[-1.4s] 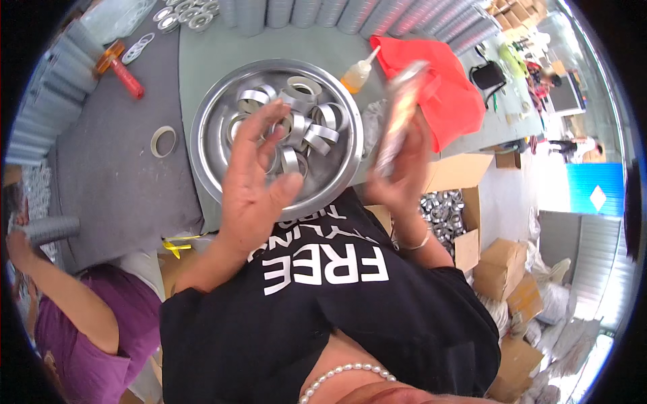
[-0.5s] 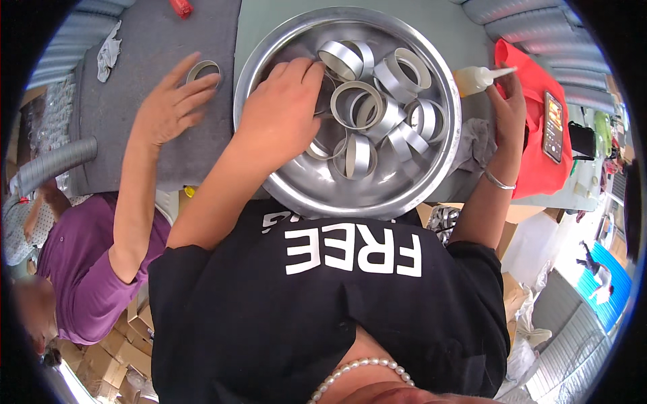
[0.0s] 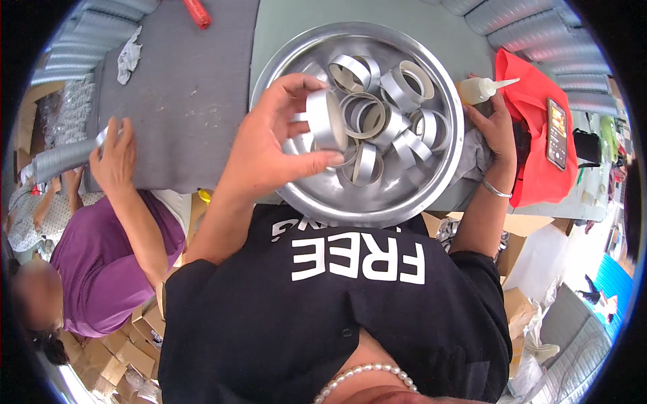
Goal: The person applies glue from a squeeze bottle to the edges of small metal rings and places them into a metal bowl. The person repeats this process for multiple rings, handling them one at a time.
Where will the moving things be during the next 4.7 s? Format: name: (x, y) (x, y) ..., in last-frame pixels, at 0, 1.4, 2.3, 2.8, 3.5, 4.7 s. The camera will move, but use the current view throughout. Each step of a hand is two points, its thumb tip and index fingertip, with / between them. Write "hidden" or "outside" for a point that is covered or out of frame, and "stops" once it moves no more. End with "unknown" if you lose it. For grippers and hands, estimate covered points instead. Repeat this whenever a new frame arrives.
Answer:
glue squeeze bottle: (475, 91) (520, 197) (431, 266) (461, 254) (466, 153) (490, 155)
silver ring: (327, 122) (355, 159) (366, 176) (377, 195) (344, 175) (197, 85)
left hand: (335, 159)/(321, 83) (316, 152)/(369, 136) (352, 175)/(374, 154) (367, 233)/(378, 147) (339, 195)/(335, 127) (234, 151)/(207, 127)
right hand: (467, 109)/(475, 77) (532, 233)/(540, 148) (423, 265)/(476, 240) (473, 267)/(513, 186) (509, 142)/(466, 121) (521, 154)/(483, 123)

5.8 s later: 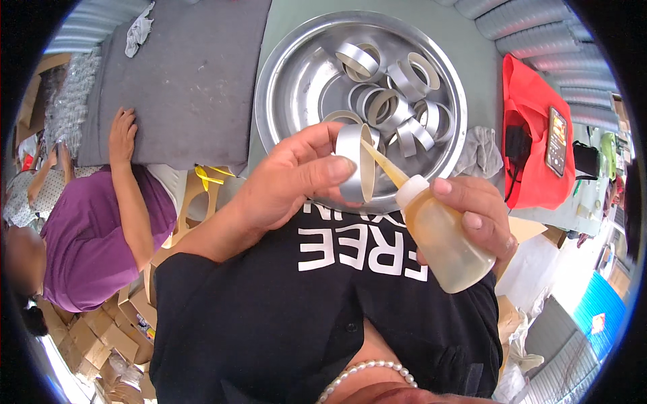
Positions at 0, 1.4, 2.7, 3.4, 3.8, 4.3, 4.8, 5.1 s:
glue squeeze bottle: (445, 236) (499, 144) (496, 146) (494, 247) (454, 238) (487, 228) (478, 139) (502, 138)
silver ring: (355, 164) (204, 76) (204, 76) (204, 76) (204, 76) hidden hidden hidden
silver ring: (342, 125) (342, 125) (339, 113) (372, 138) (377, 156) (393, 169) (400, 195) (212, 73)
left hand: (345, 158)/(364, 134) (289, 111)/(273, 61) (345, 136)/(334, 94) (333, 102)/(382, 133) (357, 130)/(388, 144) (379, 200)/(402, 133) (368, 195)/(403, 170) (224, 74)/(200, 45)
right hand: (424, 243)/(472, 214) (527, 150)/(490, 121) (517, 154)/(493, 127) (469, 267)/(527, 212) (420, 241)/(480, 227) (465, 257)/(515, 193) (508, 129)/(461, 116) (527, 143)/(493, 118)

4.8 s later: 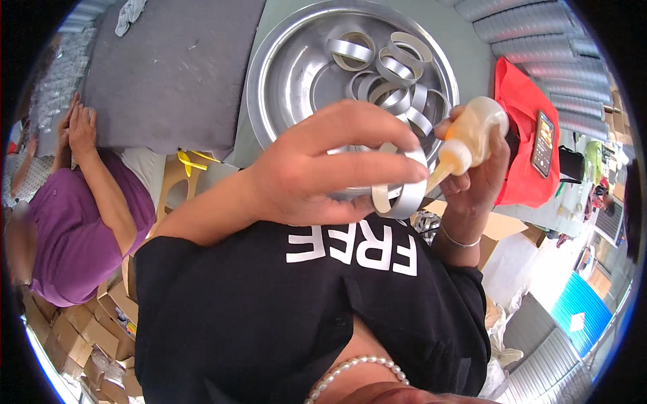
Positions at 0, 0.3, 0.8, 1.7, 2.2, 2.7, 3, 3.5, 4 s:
glue squeeze bottle: (473, 134) (494, 135) (495, 142) (502, 155) (502, 181) (504, 189) (508, 189) (508, 206) (438, 228)
silver ring: (399, 182) (205, 49) (194, 35) (194, 35) (194, 35) (194, 35) (194, 35) hidden hidden
silver ring: hidden hidden hidden hidden (349, 125) (354, 132) (361, 133) (368, 137) (366, 151)
left hand: (364, 181)/(407, 156) (219, 51)/(199, 19) (343, 91)/(330, 51) (317, 133)/(335, 100) (335, 139)/(345, 96) (331, 148)/(343, 104) (356, 160)/(356, 111) (369, 147)/(365, 123) (343, 103)/(378, 155)
right hand: (503, 127)/(459, 110) (518, 143)/(487, 116) (522, 150)/(490, 119) (531, 179)/(500, 127) (519, 207)/(517, 142) (511, 229)/(519, 154) (515, 228)/(523, 155) (503, 238)/(529, 172) (401, 241)/(470, 213)

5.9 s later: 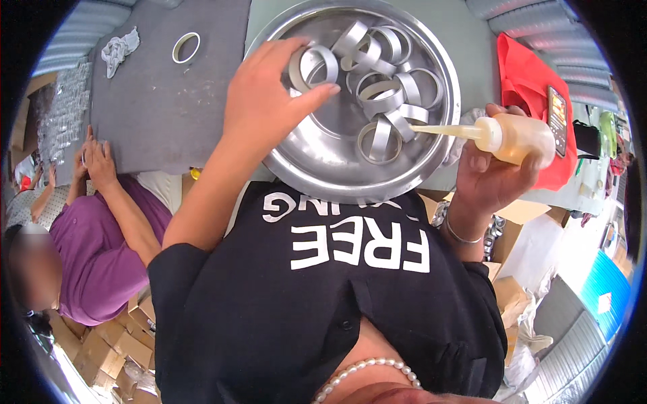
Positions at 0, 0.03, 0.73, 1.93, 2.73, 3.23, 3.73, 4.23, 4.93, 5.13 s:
glue squeeze bottle: (516, 139) (517, 143) (447, 218) (496, 115) (510, 139) (517, 146) (520, 150) (510, 145) (491, 124) (498, 209)
silver ring: (313, 70) (312, 72) (356, 140) (196, 63) (221, 72) (221, 72) (221, 72) (221, 72) hidden hidden
silver ring: hidden hidden hidden hidden (321, 94) (325, 65) (335, 77) (351, 92) (381, 128) (365, 131)
silver ring: hidden hidden hidden hidden hidden (327, 99) (342, 124) stops
left hand: (329, 86)/(311, 41) (328, 88)/(308, 44) (355, 150)/(354, 102) (236, 67)/(210, 29) (316, 100)/(307, 60) (306, 85)/(301, 58) (326, 76)/(324, 46) (340, 89)/(353, 68) (388, 146)/(385, 88) (339, 103)/(369, 108)
right hand: (545, 159)/(512, 106) (547, 163)/(515, 107) (413, 238)/(477, 192) (521, 118)/(479, 90) (538, 154)/(503, 101) (542, 169)/(517, 113) (542, 167)/(520, 115) (539, 165)/(506, 111) (521, 141)/(484, 93) (497, 250)/(534, 167)

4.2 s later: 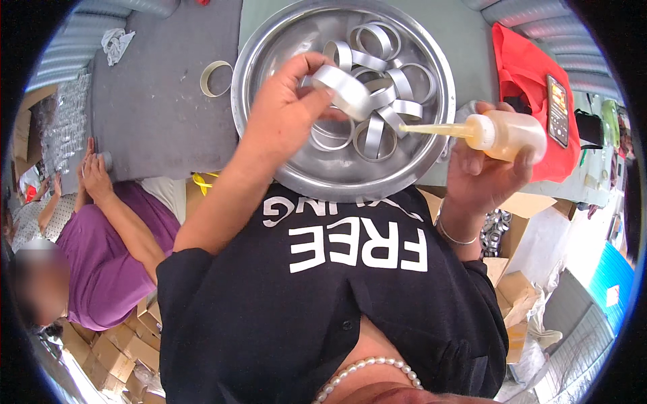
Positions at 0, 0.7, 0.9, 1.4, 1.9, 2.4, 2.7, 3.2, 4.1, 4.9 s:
glue squeeze bottle: (508, 136) (487, 116) (495, 203) (457, 223) (493, 134) (490, 110) (507, 125) (443, 215) (484, 138) (512, 127)
silver ring: (342, 92) (369, 126) (353, 130) (364, 149) (382, 174) (191, 58) (191, 58) (191, 58) hidden hidden
silver ring: (332, 128) (332, 128) (332, 128) (332, 128) (332, 128) (332, 128) (330, 115) (344, 145) (375, 176) (161, 61)
left hand: (330, 89)/(343, 67) (378, 143)/(375, 85) (325, 103)/(361, 107) (372, 195)/(367, 107) (372, 188)/(397, 172) (281, 102)/(261, 46) (335, 134)/(332, 92) (314, 105)/(360, 133) (360, 185)/(388, 174) (336, 82)/(327, 32)
right hand: (538, 156)/(502, 102) (518, 131)/(478, 85) (494, 246)/(532, 158) (432, 263)/(487, 184) (514, 137)/(475, 104) (521, 113)/(481, 89) (538, 140)/(500, 96) (404, 232)/(470, 190) (506, 141)/(464, 110) (539, 143)/(506, 95)

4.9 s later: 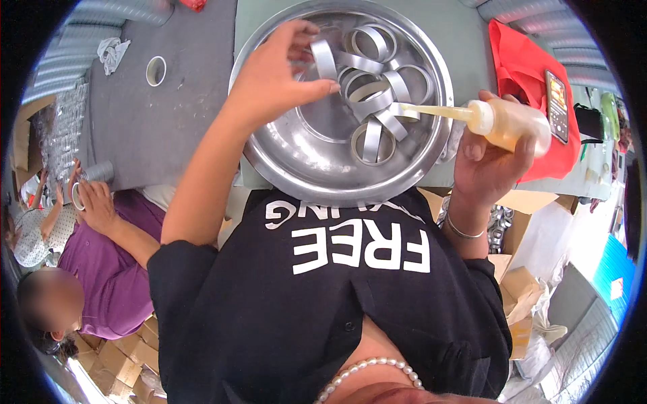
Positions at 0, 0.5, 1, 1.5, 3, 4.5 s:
glue squeeze bottle: (511, 126) (436, 211) (477, 199) (464, 110) (504, 174) (489, 112)
silver ring: (321, 63) (351, 142) (367, 165) (363, 172) (178, 67) (178, 67)
silver ring: hidden hidden hidden hidden (332, 136) (208, 85)
left hand: (332, 87)/(321, 36) (322, 112)/(358, 122) (353, 193)/(376, 130) (351, 180)/(376, 139) (329, 144)/(332, 107) (233, 105)/(220, 51)
right hand: (539, 142)/(504, 94) (405, 218)/(466, 189) (455, 207)/(499, 139) (497, 101)/(450, 94) (504, 199)/(519, 126) (517, 110)/(475, 94)

